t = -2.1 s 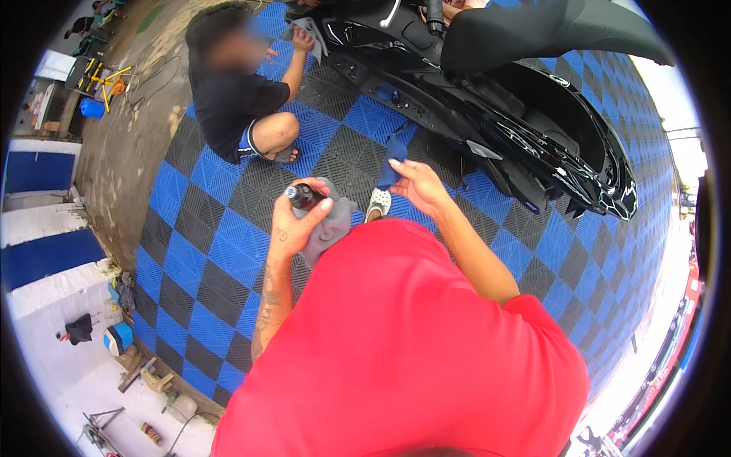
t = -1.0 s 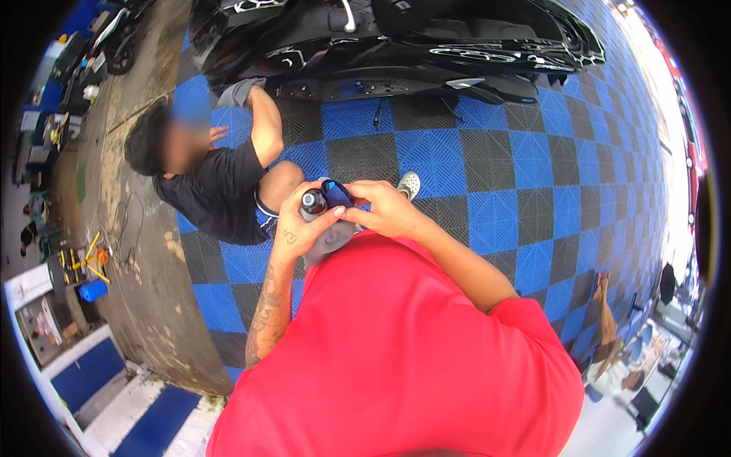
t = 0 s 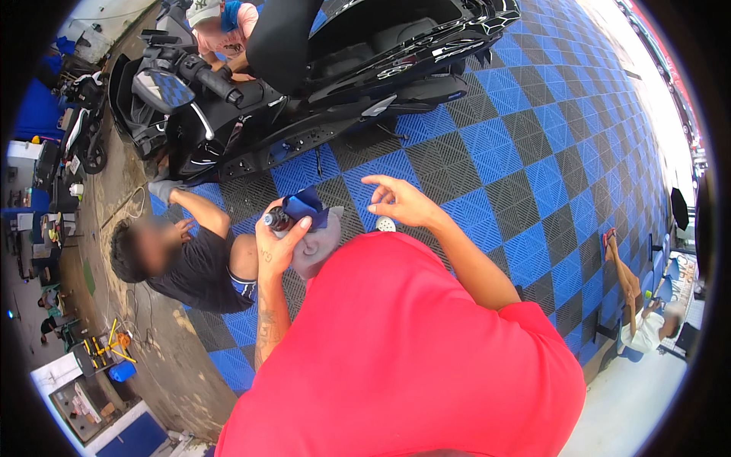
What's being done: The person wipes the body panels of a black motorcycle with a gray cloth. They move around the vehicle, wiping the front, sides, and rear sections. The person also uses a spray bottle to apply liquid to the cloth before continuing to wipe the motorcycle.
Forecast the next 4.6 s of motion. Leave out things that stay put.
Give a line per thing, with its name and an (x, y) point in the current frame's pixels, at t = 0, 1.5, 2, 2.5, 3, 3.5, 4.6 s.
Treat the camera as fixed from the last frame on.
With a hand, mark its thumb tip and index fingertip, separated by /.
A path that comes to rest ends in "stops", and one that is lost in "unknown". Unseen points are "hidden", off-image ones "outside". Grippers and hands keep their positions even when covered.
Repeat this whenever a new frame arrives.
small dark bottle: (278, 219) (324, 72) (474, 40) (540, 38) (547, 10) outside outside
blue applicator sponge with navy cloth: (305, 208) (356, 65) (493, 44) (551, 45) (557, 17) outside outside
gray microfiber cloth: (318, 243) (373, 97) (503, 69) (550, 58) (555, 25) (548, 10) outside
left hand: (308, 219)/(296, 201) (359, 68)/(342, 61) (498, 51)/(483, 39) (554, 51)/(547, 42) (560, 20)/(553, 15) (550, 2)/outside outside
right hand: (371, 206)/(364, 181) (378, 110)/(370, 99) (505, 104)/(500, 102) (537, 98)/(530, 100) (560, 154)/(559, 159) (559, 80)/(558, 84) (493, 9)/(494, 11)

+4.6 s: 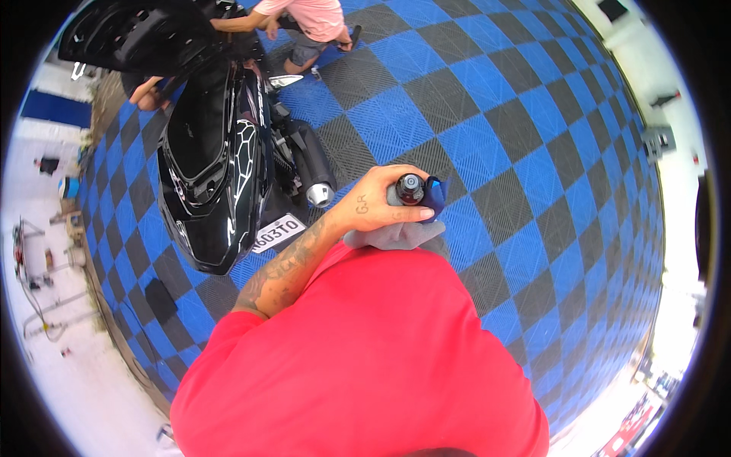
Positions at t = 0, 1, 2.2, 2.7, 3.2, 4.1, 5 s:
small dark bottle: (410, 189) (363, 53) (327, 5) (282, 28) (275, 14) outside (364, 12)
blue applicator sponge with navy cloth: (434, 197) (386, 44) outside (285, 18) (271, 11) outside (329, 13)
gray microfiber cloth: (396, 233) (401, 74) outside (312, 11) outside outside (362, 6)
gray microfiber cloth: hidden hidden hidden hidden hidden outside (305, 4)
left hand: (426, 216)/(425, 184) (394, 51)/(379, 43) outside/(324, 4) (296, 12)/(276, 28) (281, 2)/(259, 24) outside outside/(309, 33)
right hand: (452, 294)/(452, 296) (465, 128)/(466, 132) (341, 40)/(344, 41) (345, 44)/(351, 46) (315, 43)/(311, 49) outside outside/(288, 4)

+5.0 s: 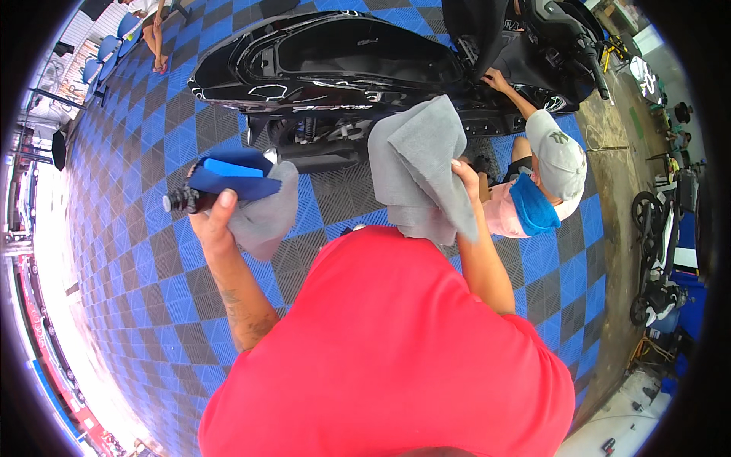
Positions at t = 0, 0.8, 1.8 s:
small dark bottle: (186, 201) (200, 267) (266, 379)
blue applicator sponge with navy cloth: (234, 174) (240, 237) (300, 355)
gray microfiber cloth: (266, 215) (281, 276) (333, 379)
gray microfiber cloth: (420, 169) (500, 195) (454, 298)
left hand: (225, 193)/(224, 154) (238, 258)/(230, 216) (302, 375)/(277, 347)
right hand: (467, 157)/(434, 148) (534, 211)/(501, 188) (475, 278)/(454, 275)

